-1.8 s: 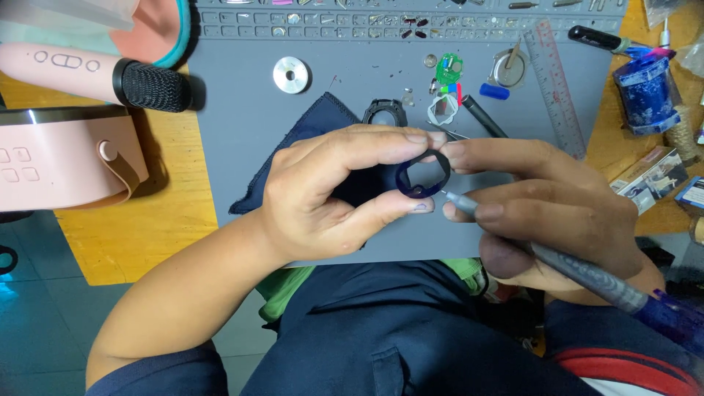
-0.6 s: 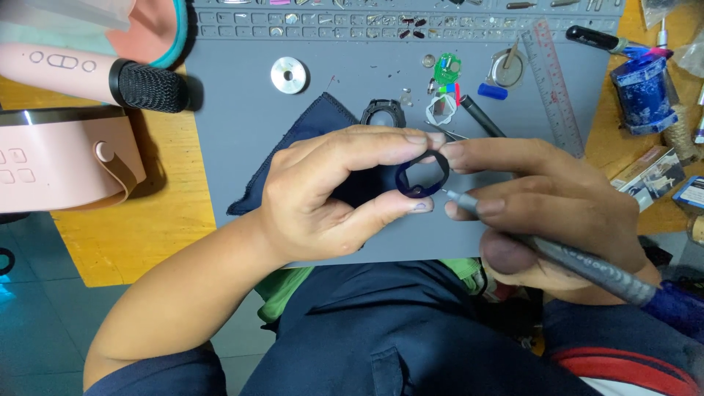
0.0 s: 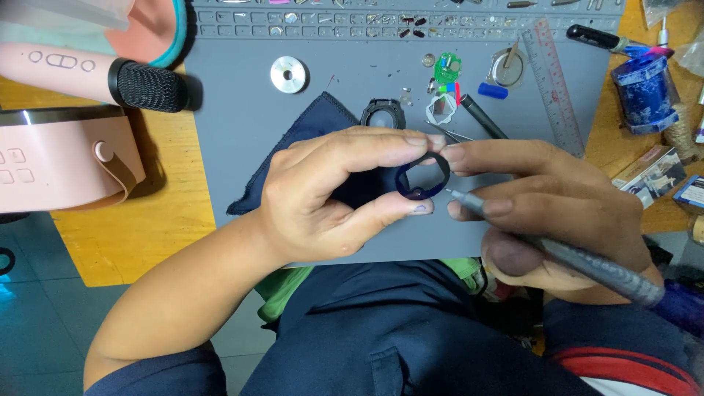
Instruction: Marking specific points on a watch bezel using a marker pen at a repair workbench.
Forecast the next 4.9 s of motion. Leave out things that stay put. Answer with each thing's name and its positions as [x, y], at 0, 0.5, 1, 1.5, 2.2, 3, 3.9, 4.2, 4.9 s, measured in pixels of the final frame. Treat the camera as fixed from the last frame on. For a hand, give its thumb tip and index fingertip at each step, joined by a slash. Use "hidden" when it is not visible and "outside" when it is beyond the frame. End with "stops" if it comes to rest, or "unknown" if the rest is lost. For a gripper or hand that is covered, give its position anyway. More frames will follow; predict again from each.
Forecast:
dark blue watch bezel ring: [422, 175] [422, 176] [422, 174] [424, 175] [424, 175] [425, 173] [410, 166] stops
grey marker pen with blue cap: [586, 264] [582, 268] [587, 259] [589, 259] [591, 259] [526, 209] [566, 258] [557, 261] [554, 262]
left hand: [430, 206]/[414, 146] [429, 205]/[413, 145] [427, 204]/[415, 146] [429, 205]/[417, 147] [427, 204]/[415, 146] [401, 196]/[427, 131] [411, 182]/[410, 126] stops
right hand: [498, 256]/[488, 210] [490, 252]/[480, 211] [493, 249]/[487, 202] [497, 247]/[492, 203] [494, 246]/[493, 206] [461, 208]/[495, 180] [481, 241]/[480, 204] [466, 238]/[471, 200] [463, 238]/[467, 200]

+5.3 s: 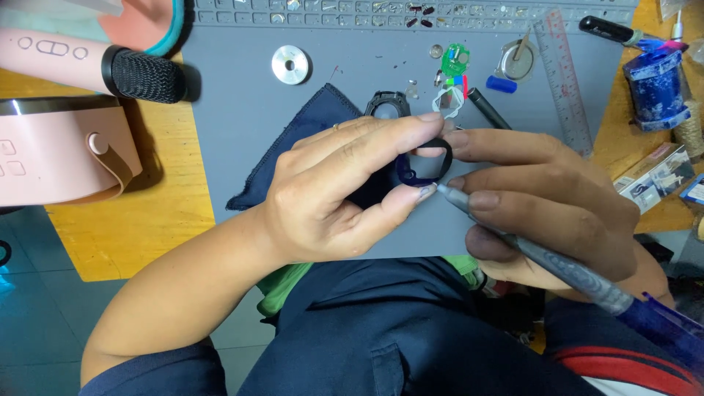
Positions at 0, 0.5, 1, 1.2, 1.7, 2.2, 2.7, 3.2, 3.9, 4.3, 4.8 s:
grey marker pen with blue cap: [569, 270] [577, 265] [572, 270] [577, 270] [579, 273] [587, 272] [582, 268] [584, 260] [588, 262] stops
left hand: [423, 181]/[425, 125] [421, 181]/[426, 122] [422, 183]/[427, 124] [424, 183]/[426, 128] [421, 188]/[429, 128] [424, 192]/[428, 131] [420, 191]/[428, 131] [420, 191]/[427, 135] [422, 193]/[429, 138] stops
right hand: [468, 249]/[476, 206] [478, 242]/[484, 197] [472, 245]/[479, 207] [478, 243]/[483, 203] [479, 251]/[488, 209] [488, 254]/[491, 205] [488, 255]/[491, 204] [487, 242]/[490, 196] [495, 235]/[496, 200] [493, 252]/[496, 204] [492, 243]/[498, 201]

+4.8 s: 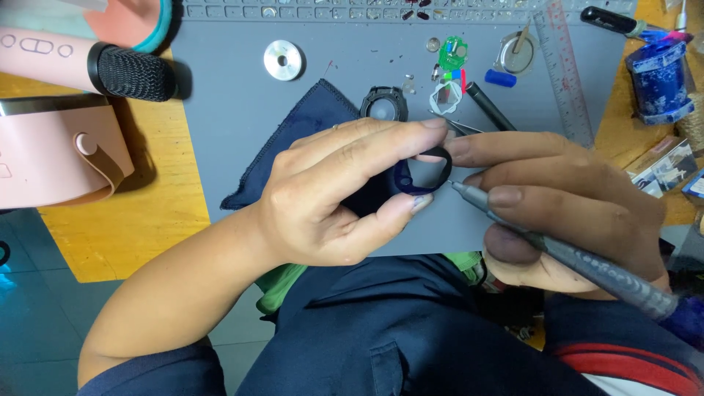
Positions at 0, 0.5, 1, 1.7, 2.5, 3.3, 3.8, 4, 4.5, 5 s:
right hand: [492, 242]/[498, 199] [493, 226]/[501, 197] [495, 234]/[497, 195] [490, 235]/[500, 194] [505, 215]/[508, 189] [503, 214]/[508, 189] [500, 219]/[499, 188] [493, 222]/[500, 194] [496, 236]/[504, 200] [499, 233]/[503, 198]

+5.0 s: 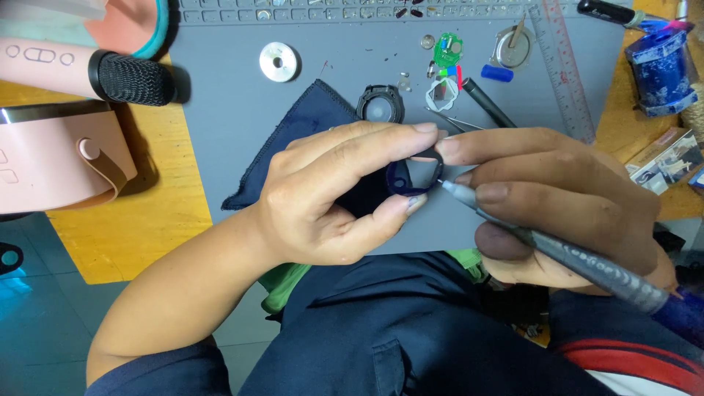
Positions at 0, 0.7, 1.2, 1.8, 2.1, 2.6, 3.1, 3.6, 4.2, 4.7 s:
right hand: [486, 227]/[489, 192] [472, 244]/[482, 192] [471, 246]/[479, 198] [479, 244]/[480, 195] [484, 237]/[483, 191] [483, 238]/[482, 192] [487, 222]/[488, 183] [485, 217]/[490, 183] [481, 250]/[482, 199] [479, 253]/[482, 199]

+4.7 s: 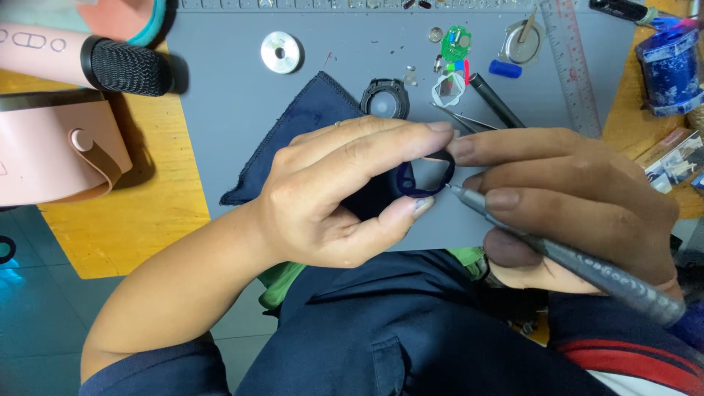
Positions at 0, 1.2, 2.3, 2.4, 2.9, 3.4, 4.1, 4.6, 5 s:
grey marker pen with blue cap: [593, 271] [596, 265] [597, 258] [599, 254] [589, 260] [597, 259] [556, 196] [518, 211] [517, 209]
left hand: [426, 195]/[434, 136] [421, 197]/[434, 140] [420, 194]/[434, 138] [419, 193]/[433, 138] [417, 196]/[430, 140] [418, 197]/[432, 141] [414, 203]/[443, 126] [407, 204]/[426, 120] [404, 198]/[427, 123]
right hand: [489, 257]/[495, 203] [493, 247]/[496, 196] [493, 228]/[496, 190] [497, 218]/[503, 184] [486, 233]/[490, 188] [497, 220]/[501, 187] [466, 220]/[550, 144] [430, 197]/[496, 166] [433, 192]/[503, 175]

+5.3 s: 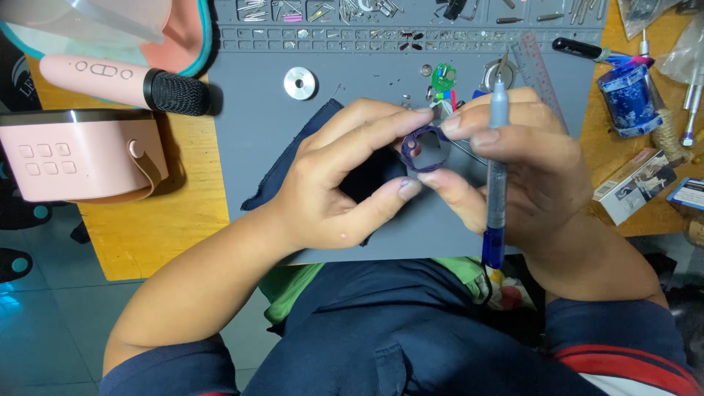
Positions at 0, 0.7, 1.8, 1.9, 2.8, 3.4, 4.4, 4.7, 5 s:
dark blue watch bezel ring: [426, 148] [428, 171] [419, 165] [421, 166] [424, 165] stops
grey marker pen with blue cap: [496, 172] [502, 193] [573, 206] [572, 206] [570, 205] [571, 207] [573, 211] stops
left hand: [412, 177]/[424, 113] [420, 199]/[428, 137] [422, 189]/[418, 137] [422, 189]/[418, 137] [424, 187]/[421, 140] stops
right hand: [431, 168]/[488, 145] [449, 197]/[483, 178] [491, 190]/[489, 162] [490, 187]/[486, 165] [490, 194]/[486, 167] [487, 199]/[487, 172] [491, 196]/[494, 174] [485, 193]/[496, 175] [490, 194]/[488, 173]

